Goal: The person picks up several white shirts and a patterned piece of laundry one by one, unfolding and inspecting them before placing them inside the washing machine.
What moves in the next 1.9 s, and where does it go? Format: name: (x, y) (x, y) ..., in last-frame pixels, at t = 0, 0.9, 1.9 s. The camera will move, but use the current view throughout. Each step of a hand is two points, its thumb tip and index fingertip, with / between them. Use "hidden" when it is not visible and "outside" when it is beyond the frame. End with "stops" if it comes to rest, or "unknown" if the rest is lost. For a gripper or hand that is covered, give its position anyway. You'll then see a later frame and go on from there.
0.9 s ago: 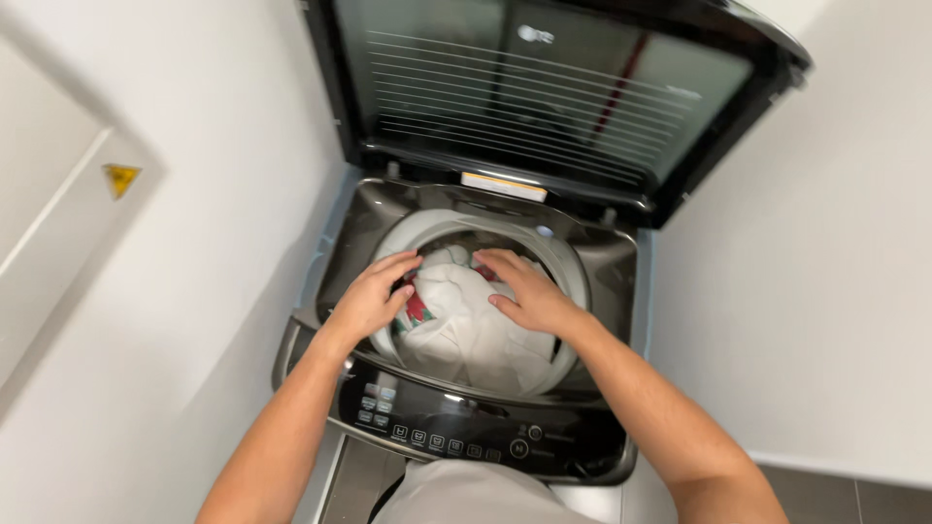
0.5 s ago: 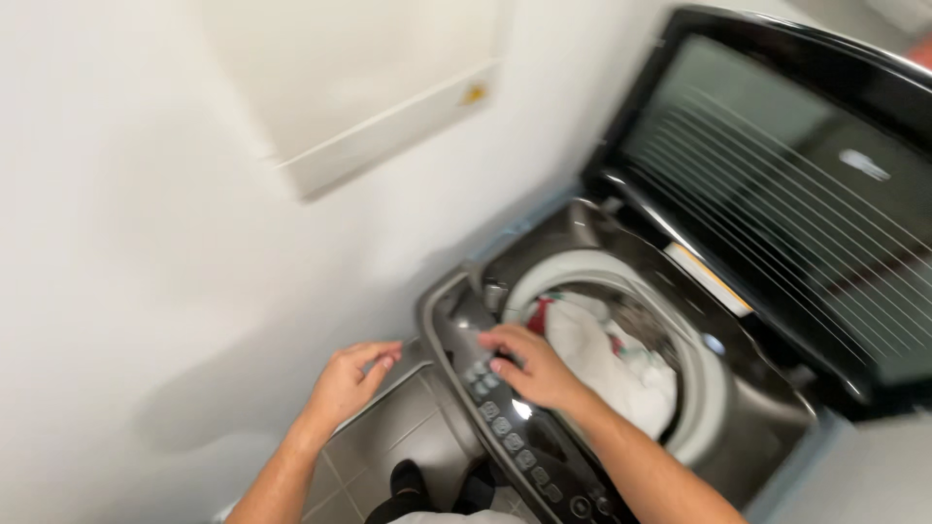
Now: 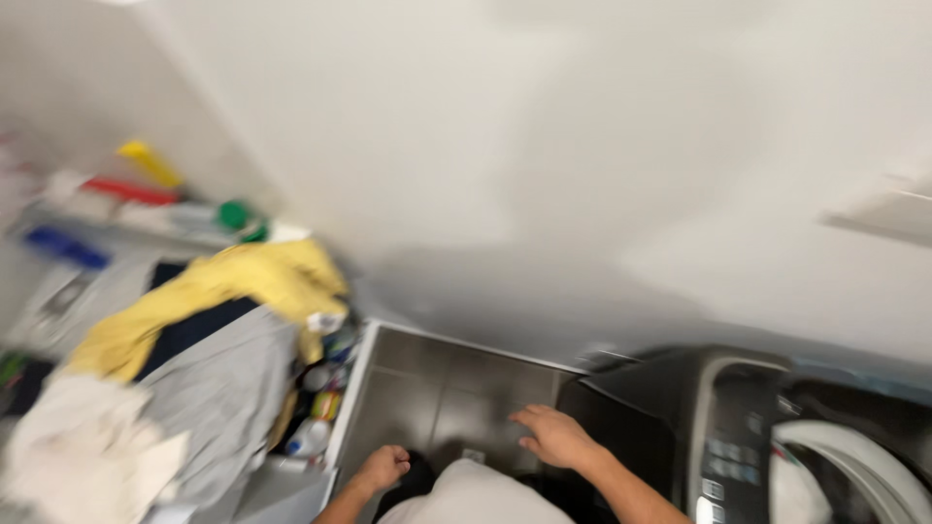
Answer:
off-white shirt: (84, 451) (84, 451) (100, 251)
left hand: (413, 464)/(413, 459) (270, 454)/(251, 444) (186, 403)/(106, 408)
right hand: (519, 441)/(509, 416) (149, 461)/(76, 433) (133, 215)/(118, 205)

